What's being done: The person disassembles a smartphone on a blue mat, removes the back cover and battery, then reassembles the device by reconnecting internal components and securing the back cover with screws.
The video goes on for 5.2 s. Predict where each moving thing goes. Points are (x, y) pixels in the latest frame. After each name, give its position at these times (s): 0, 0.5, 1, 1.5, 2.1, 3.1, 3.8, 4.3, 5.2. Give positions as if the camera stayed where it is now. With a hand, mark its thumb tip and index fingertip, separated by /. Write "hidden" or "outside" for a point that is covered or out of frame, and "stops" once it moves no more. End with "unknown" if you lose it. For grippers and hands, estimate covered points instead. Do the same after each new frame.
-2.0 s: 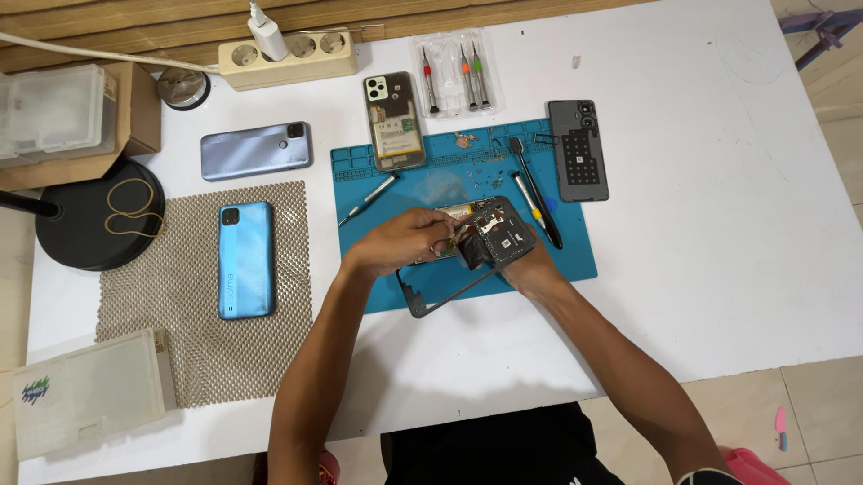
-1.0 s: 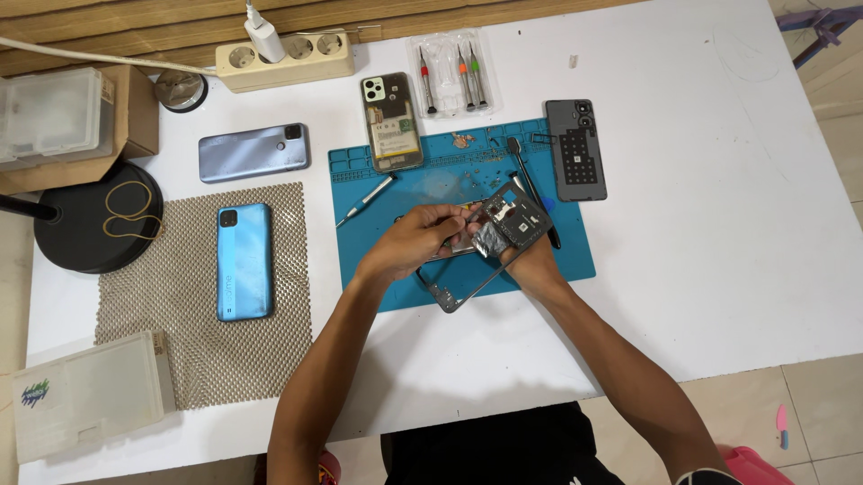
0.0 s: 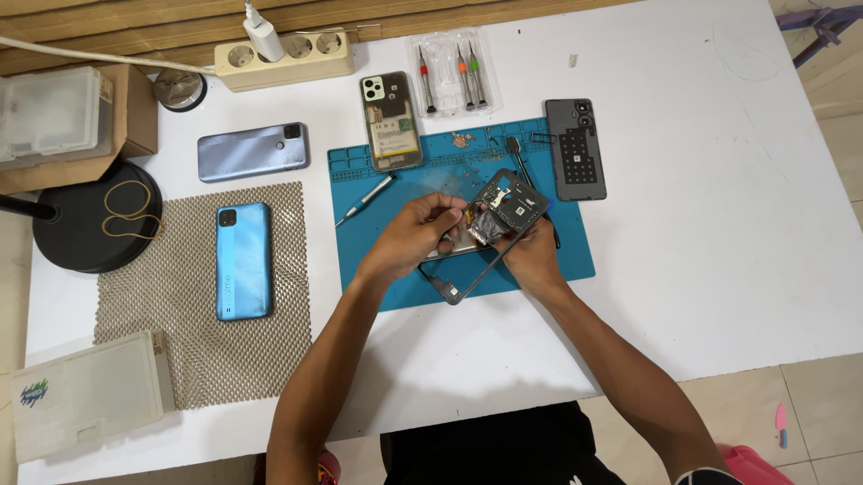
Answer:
left hand: (458, 211)/(467, 212) (462, 210)/(472, 210) (468, 210)/(479, 211) (469, 212)/(479, 214) (470, 217)/(480, 219) (477, 223)/(481, 224) (475, 227)/(476, 221) stops

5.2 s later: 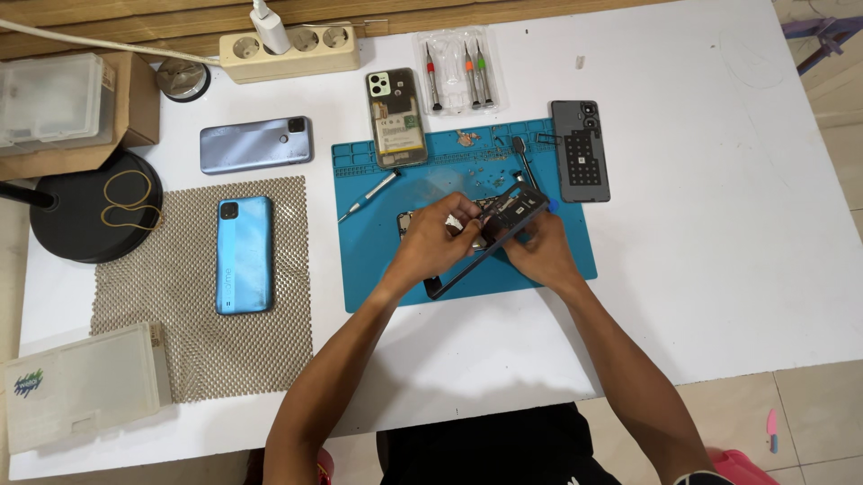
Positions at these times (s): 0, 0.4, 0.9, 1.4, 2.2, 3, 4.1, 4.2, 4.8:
dark gray phone midframe: (487, 240) (471, 227) (468, 225) (478, 230) (467, 228) (474, 227) (471, 236) stops
left hand: (479, 223)/(477, 220) (472, 215)/(475, 213) (470, 215)/(473, 214) (469, 216)/(471, 208) (457, 208)/(459, 199) (468, 209)/(470, 205) (472, 224)/(476, 207) (467, 224)/(471, 207) (474, 222)/(478, 209)
right hand: (497, 231)/(493, 221) (495, 220)/(494, 201) (492, 224)/(487, 217) (487, 226)/(478, 218) (524, 212)/(515, 193) (521, 216)/(512, 193) (520, 207)/(513, 193) (517, 210)/(511, 192) (507, 229)/(504, 200)

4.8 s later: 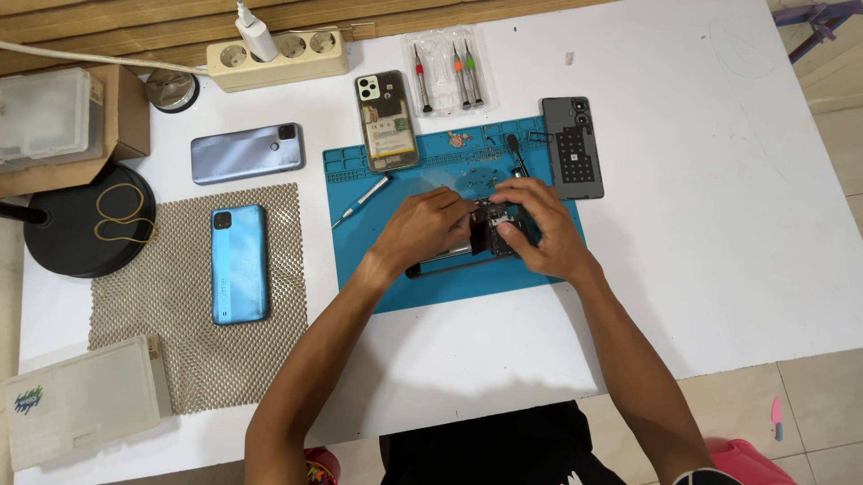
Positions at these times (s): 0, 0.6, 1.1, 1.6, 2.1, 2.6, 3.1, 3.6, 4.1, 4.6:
left hand: (466, 221)/(470, 208) (460, 223)/(463, 209) (453, 219)/(460, 203) (452, 214)/(454, 203) (450, 209)/(452, 204) (450, 210)/(451, 206) (442, 216)/(458, 202) (464, 267)/(457, 205) (459, 280)/(453, 213) (460, 284)/(453, 215)
right hand: (499, 228)/(495, 199) (507, 205)/(492, 185) (493, 210)/(496, 184) (477, 229)/(472, 215) (462, 266)/(470, 215) (467, 264)/(467, 215) (469, 264)/(468, 216) (475, 271)/(476, 205) (489, 272)/(493, 182) (490, 262)/(494, 188)

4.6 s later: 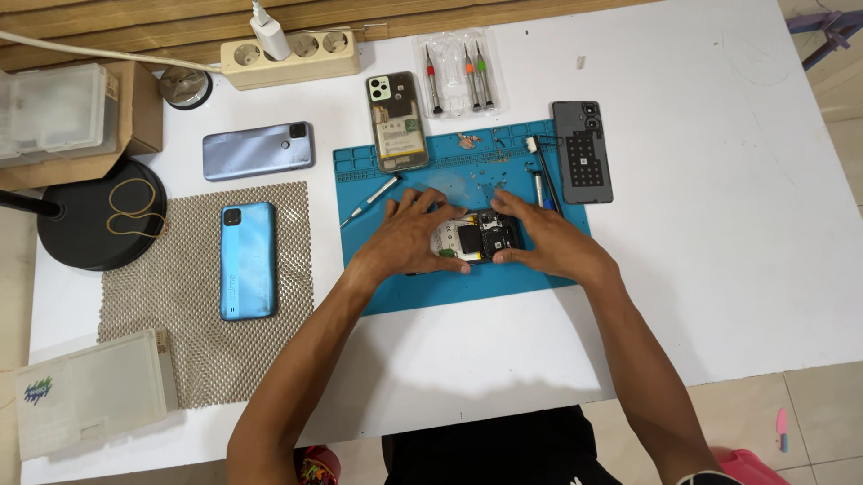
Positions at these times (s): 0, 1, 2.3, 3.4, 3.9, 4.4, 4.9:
dark gray phone midframe: (460, 240) (460, 244) (459, 253) (456, 258) (452, 250) (455, 233) (465, 226)
black smartphone with exposed battery: (460, 240) (460, 244) (459, 255) (455, 261) (452, 253) (455, 234) (465, 227)
left hand: (465, 285)/(459, 217) (464, 282)/(446, 227) (459, 257)/(455, 248) (437, 270)/(437, 261) (408, 259)/(417, 247) (406, 223)/(416, 211) (417, 202)/(425, 205)
right hand: (495, 264)/(501, 191) (489, 272)/(494, 220) (470, 257)/(491, 235) (470, 267)/(475, 247) (474, 245)/(481, 235) (485, 223)/(490, 222) (498, 219)/(495, 225)

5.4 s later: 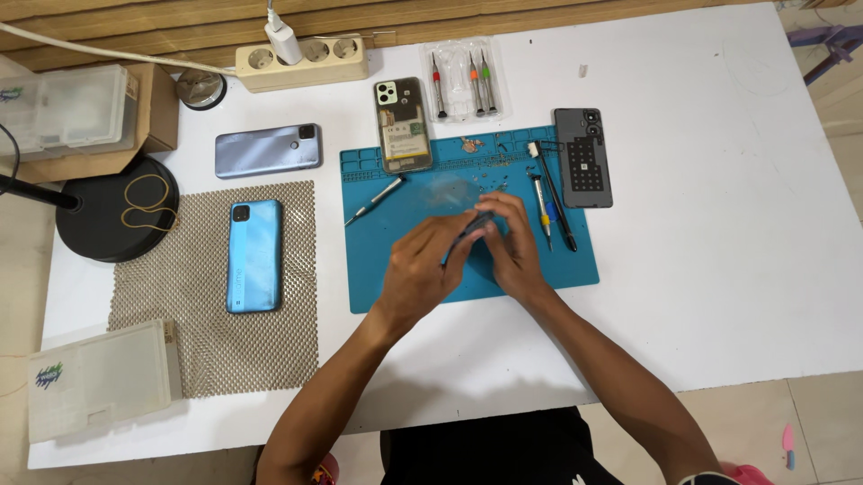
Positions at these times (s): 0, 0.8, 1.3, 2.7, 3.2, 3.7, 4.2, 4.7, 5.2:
dark gray phone midframe: (471, 232) (480, 237) (478, 224) (466, 211) (461, 212) (460, 206) (447, 215) (446, 230) (454, 229)
black smartphone with exposed battery: (471, 234) (480, 238) (478, 226) (466, 211) (461, 212) (460, 206) (447, 215) (446, 230) (454, 229)
left hand: (479, 237)/(474, 215) (481, 246)/(477, 231) (458, 233)/(469, 219) (456, 208)/(453, 196) (436, 201)/(441, 200) (399, 193)/(422, 201) (429, 206)/(395, 170) (408, 206)/(408, 180) (423, 186)/(426, 175)
right hand: (491, 226)/(476, 213) (506, 232)/(492, 224) (501, 220)/(492, 213) (479, 211)/(493, 190) (487, 207)/(493, 186) (487, 206)/(495, 182) (467, 231)/(487, 230) (452, 244)/(452, 225) (459, 239)/(463, 224)

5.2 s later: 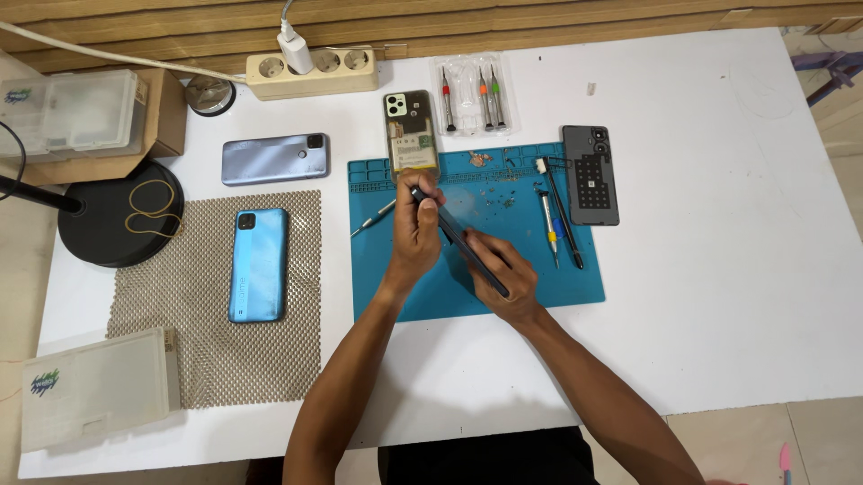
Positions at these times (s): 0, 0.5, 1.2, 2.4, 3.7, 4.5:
dark gray phone midframe: (461, 242) (454, 228) (482, 232) (626, 196) (518, 241) (514, 242)
black smartphone with exposed battery: (461, 242) (457, 227) (483, 230) (627, 196) (521, 240) (516, 240)
small black SIM tray: (556, 162) (556, 162) (556, 162) (565, 151) (489, 199) (478, 203)
left hand: (432, 199)/(435, 189) (467, 201)/(468, 187) (487, 225)/(496, 216) (562, 161)/(558, 157) (481, 193)/(482, 189) (474, 203)/(474, 203)
right hand: (466, 252)/(471, 238) (454, 278)/(462, 233) (490, 232)/(477, 221) (631, 193)/(626, 197) (526, 234)/(516, 235) (520, 238)/(519, 236)

